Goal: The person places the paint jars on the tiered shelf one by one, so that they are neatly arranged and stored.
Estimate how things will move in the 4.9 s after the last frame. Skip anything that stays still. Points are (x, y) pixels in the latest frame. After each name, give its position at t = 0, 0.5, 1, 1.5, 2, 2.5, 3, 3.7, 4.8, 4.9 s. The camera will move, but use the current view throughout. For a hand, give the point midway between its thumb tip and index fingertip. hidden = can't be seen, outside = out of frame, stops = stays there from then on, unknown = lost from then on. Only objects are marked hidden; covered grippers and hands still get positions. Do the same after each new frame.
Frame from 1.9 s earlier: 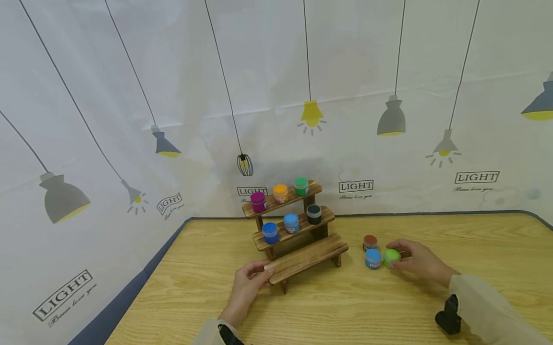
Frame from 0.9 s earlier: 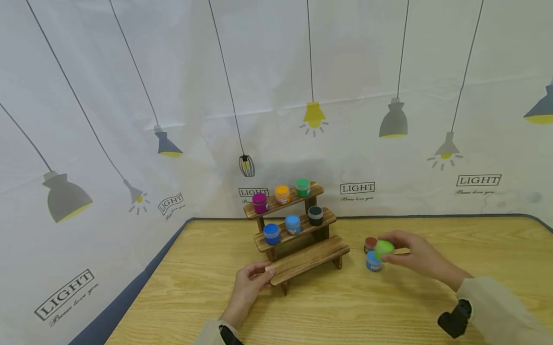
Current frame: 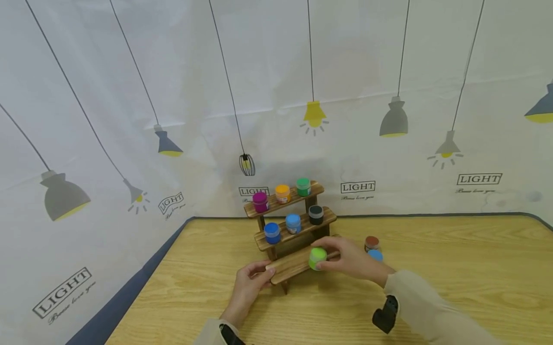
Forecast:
lime green paint jar: (318, 258) (293, 259) (286, 261) stops
right hand: (312, 252) (289, 253) (282, 256) (281, 258) (281, 260) (282, 260) (285, 258) (315, 254) (371, 245) (371, 246)

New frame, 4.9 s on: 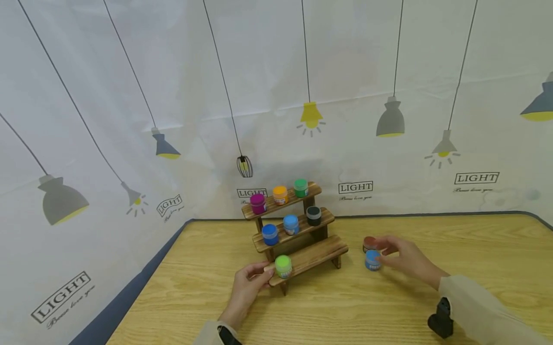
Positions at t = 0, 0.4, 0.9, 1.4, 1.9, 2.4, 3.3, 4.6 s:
light blue paint jar: (373, 260) (373, 260) (373, 259) (374, 265) (375, 266) (367, 264) (325, 260) (308, 255)
right hand: (369, 246) (365, 253) (363, 256) (364, 260) (365, 260) (358, 258) (321, 254) (305, 249)

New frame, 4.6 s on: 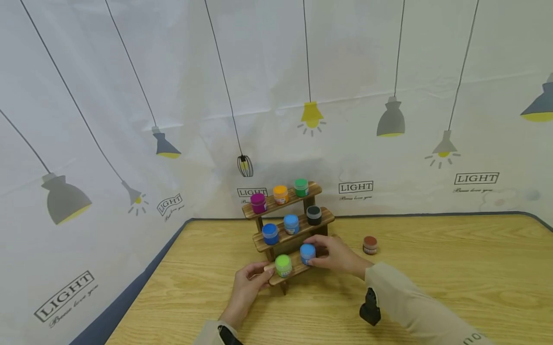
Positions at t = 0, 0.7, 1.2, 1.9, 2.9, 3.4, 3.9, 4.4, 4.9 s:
right hand: (305, 249) (305, 250) (312, 247) (342, 241) (369, 226) (366, 234) (364, 236) (363, 237) (360, 233)

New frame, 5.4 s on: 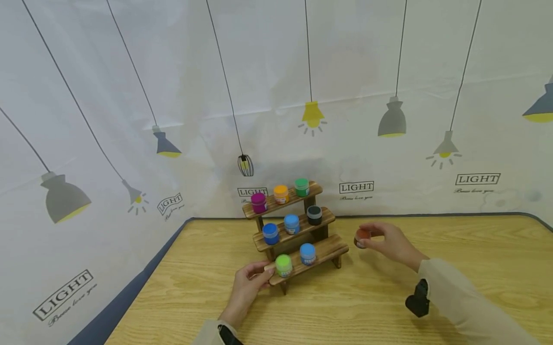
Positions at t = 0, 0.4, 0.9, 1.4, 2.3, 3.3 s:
reddish brown paint jar: (362, 238) (347, 238) (333, 242) stops
right hand: (356, 231) (341, 232) (329, 236) (326, 236) (327, 237) (360, 241)

